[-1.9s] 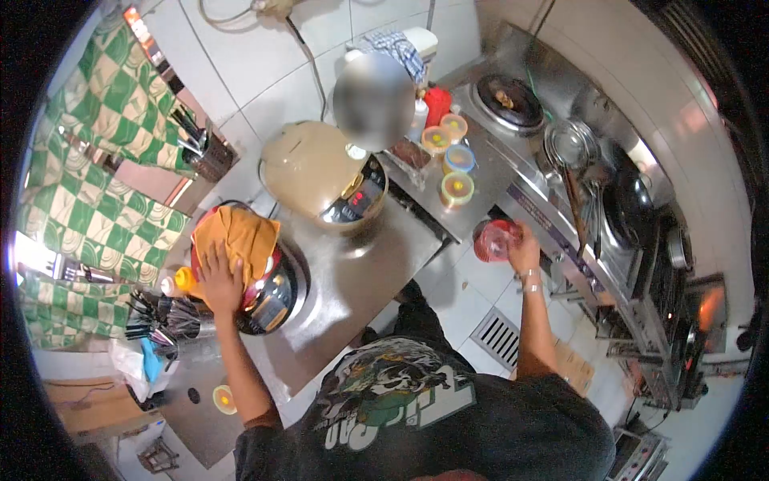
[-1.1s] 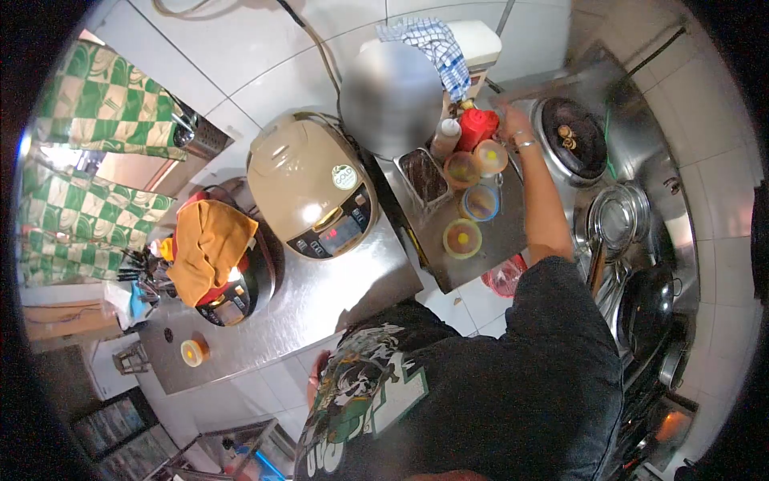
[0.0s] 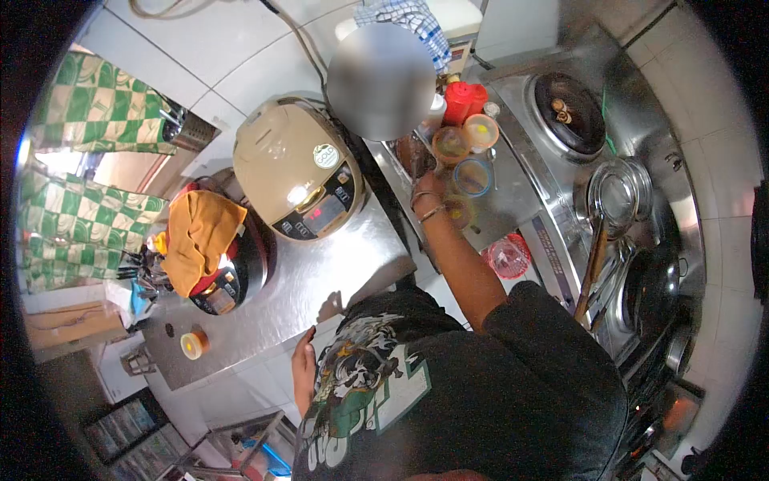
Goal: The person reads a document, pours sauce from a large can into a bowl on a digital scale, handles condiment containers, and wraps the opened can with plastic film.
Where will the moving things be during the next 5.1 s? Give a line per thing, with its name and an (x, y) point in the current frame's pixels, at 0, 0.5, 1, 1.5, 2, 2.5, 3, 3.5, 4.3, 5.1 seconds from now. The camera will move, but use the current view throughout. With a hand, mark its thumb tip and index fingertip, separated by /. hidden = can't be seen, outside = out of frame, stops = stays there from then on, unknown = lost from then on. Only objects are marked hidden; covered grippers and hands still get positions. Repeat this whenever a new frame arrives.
metal food pan with plastic film: (413, 155) (398, 165) (457, 206) (525, 255) (528, 223) (527, 214) (523, 210) (520, 206) (461, 174) (451, 161)
round tub with orange lid: (452, 143) (452, 143) (452, 143) (452, 143) (450, 143) (435, 147) (400, 146) (391, 146) stops
round tub with blue lid: (472, 177) (472, 177) (472, 177) (472, 177) (472, 177) (472, 177) (472, 177) (450, 172) (410, 178) (410, 178)
left hand: (308, 343)/(313, 331) (301, 337)/(307, 323) (325, 309)/(336, 298) (424, 223)/(421, 205) (466, 153)/(434, 132) (459, 154)/(425, 137) (441, 156)/(410, 132) (464, 190)/(445, 152) (475, 234)/(465, 190) (455, 231)/(455, 189)
right hand: (425, 169)/(421, 178) (413, 176)/(410, 185) (468, 246)/(464, 247) (529, 284)/(529, 286) (538, 249)/(536, 252) (538, 240)/(535, 243) (536, 237)/(532, 235) (530, 233)/(527, 236) (475, 193)/(476, 198) (467, 178)/(468, 183)

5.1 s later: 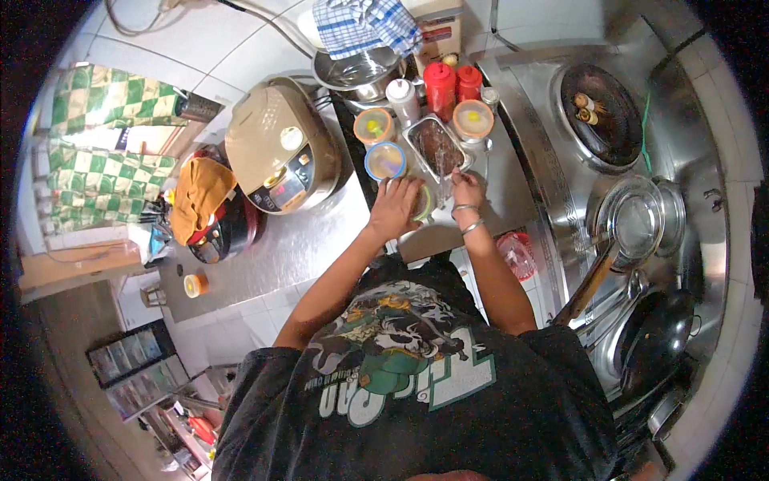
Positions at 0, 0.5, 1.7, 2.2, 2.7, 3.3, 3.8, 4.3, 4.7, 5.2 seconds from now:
red squeeze bottle: (469, 84) (469, 84) (463, 85) (353, 169) (216, 393) (234, 444) (211, 434) (202, 430) stops
red nozzle cap: (470, 75) (470, 75) (469, 71) (367, 138) (206, 388) (225, 440) (202, 426) (196, 424) (195, 438) (198, 433)
left hand: (416, 224)/(420, 181) (396, 259)/(387, 221) (328, 363)/(335, 364) (281, 350)/(272, 335) (229, 392)/(210, 384) (233, 439)/(232, 437) (209, 434)/(205, 427) (201, 431)/(198, 426) (200, 436)/(199, 435) (196, 432)/(199, 434)
right hand: (454, 169)/(457, 174) (468, 171)/(460, 176) (458, 89)/(464, 61) (350, 167)/(364, 123) (206, 402)/(203, 377) (230, 448)/(222, 438) (197, 440)/(195, 439) (192, 433)/(192, 434) (193, 436)/(195, 441) (189, 439)/(192, 443)

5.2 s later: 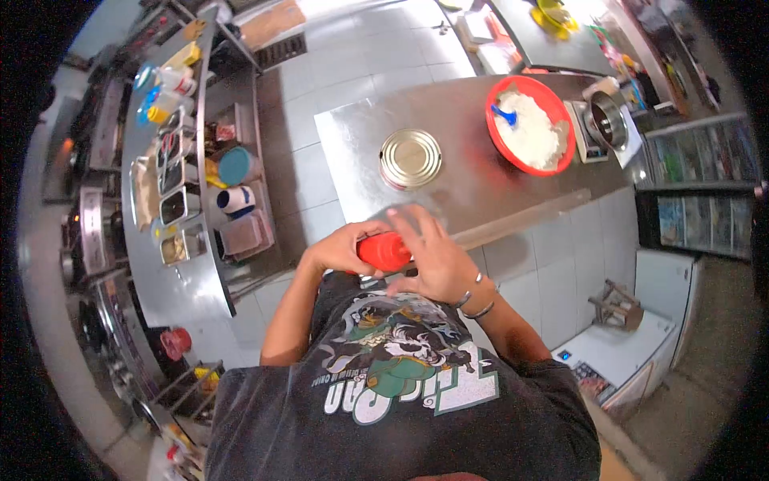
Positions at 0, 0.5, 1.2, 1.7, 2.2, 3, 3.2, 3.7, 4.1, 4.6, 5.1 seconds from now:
red squeeze bottle: (380, 251) (405, 242) (386, 234) (406, 215) (371, 242) (311, 259) (297, 272) (300, 245) (370, 205) (380, 194) (381, 194)
red nozzle cap: (394, 250) (443, 240) (470, 207) stops
large red oyster sauce can: (410, 160) (410, 160) (410, 160) (411, 159) (384, 186) (344, 196) (347, 196) (358, 182) (409, 162) (405, 161) (417, 155)
left hand: (376, 276)/(393, 241) (411, 264)/(409, 226) (398, 248)/(383, 216) (412, 228)/(409, 192) (377, 257)/(377, 219) (318, 275)/(314, 238) (305, 286)/(297, 253) (317, 257)/(297, 233) (383, 218)/(364, 193) (393, 207)/(375, 183) (394, 209)/(374, 183)
right hand: (394, 267)/(394, 235) (452, 245)/(435, 234) (463, 194)/(469, 169) (429, 176)/(435, 162) (403, 201)/(408, 180) (341, 225)/(346, 215) (341, 223)/(361, 210) (366, 204)/(364, 195) (414, 204)/(442, 163) (411, 209)/(459, 158) (429, 214)/(477, 158)

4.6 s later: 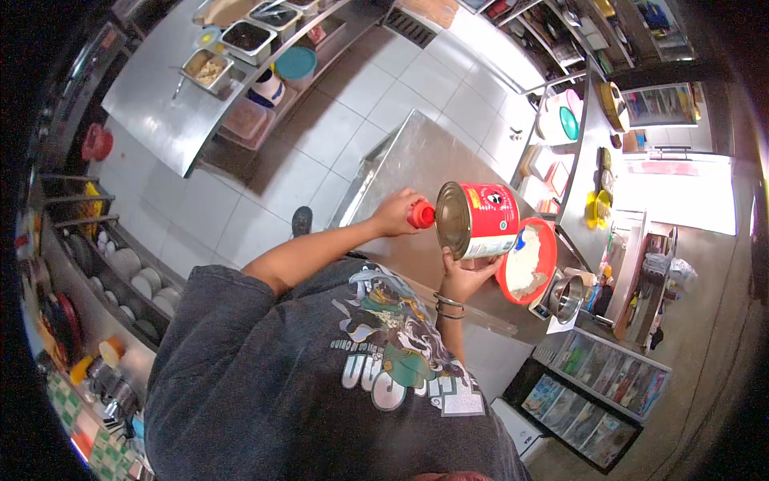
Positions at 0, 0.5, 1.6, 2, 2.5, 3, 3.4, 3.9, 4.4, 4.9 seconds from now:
large red oyster sauce can: (477, 220) (490, 227) (515, 252) (522, 256) (535, 262) (543, 263) stops
right hand: (446, 250)/(502, 249) (453, 264)/(516, 260) (469, 275)/(545, 282) (472, 276)/(550, 284) (473, 283)/(554, 288) (476, 284)/(556, 290) (478, 285)/(555, 294) (476, 286)/(557, 295) (477, 285)/(559, 296) (483, 288)/(556, 295)

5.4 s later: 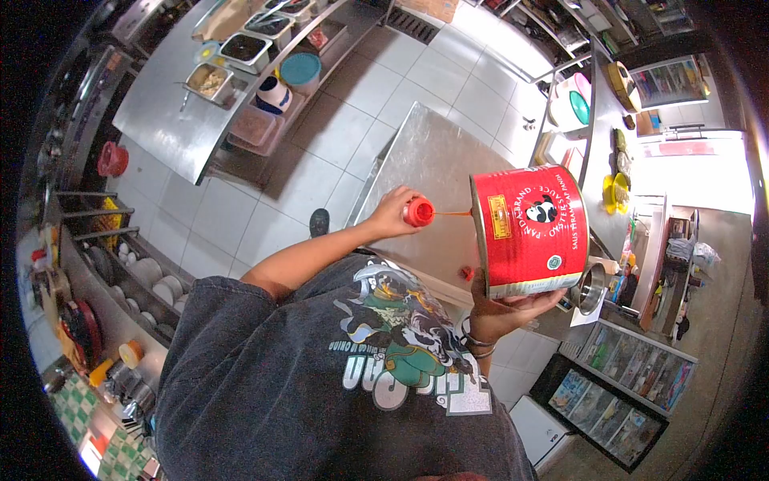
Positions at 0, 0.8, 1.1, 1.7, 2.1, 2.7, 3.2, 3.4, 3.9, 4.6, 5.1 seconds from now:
red squeeze bottle: (418, 212) (425, 213) (427, 214) (449, 217) (451, 216) (438, 216) (419, 215) stops

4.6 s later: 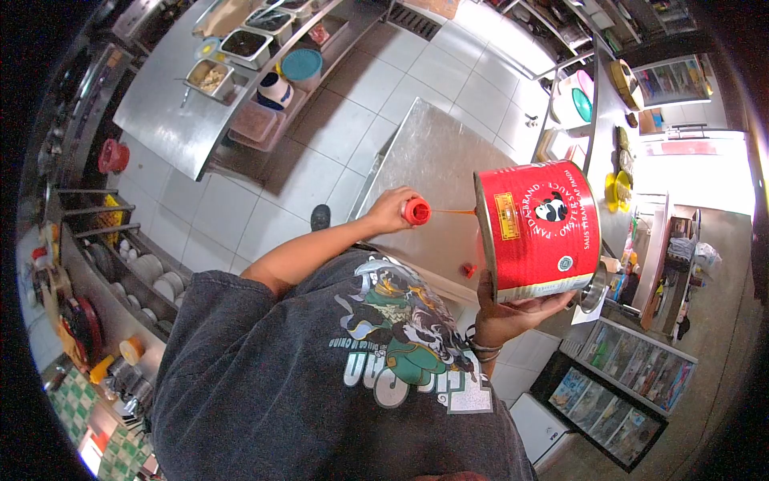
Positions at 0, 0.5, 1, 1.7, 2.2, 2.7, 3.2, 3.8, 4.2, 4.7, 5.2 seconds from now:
red squeeze bottle: (416, 212) (416, 212) (426, 214) (448, 215) stops
large red oyster sauce can: (537, 231) (535, 230) (530, 228) (531, 225) (531, 226) (530, 225) (529, 225) (527, 224) stops
left hand: (416, 229)/(420, 201) (418, 225)/(420, 203) (425, 226)/(426, 206) (448, 225)/(445, 210) (448, 223)/(444, 208) (447, 224)/(443, 207) (446, 223)/(443, 208) (447, 224)/(445, 207) (446, 223)/(443, 207) (447, 225)/(447, 205) (447, 226)/(452, 196)

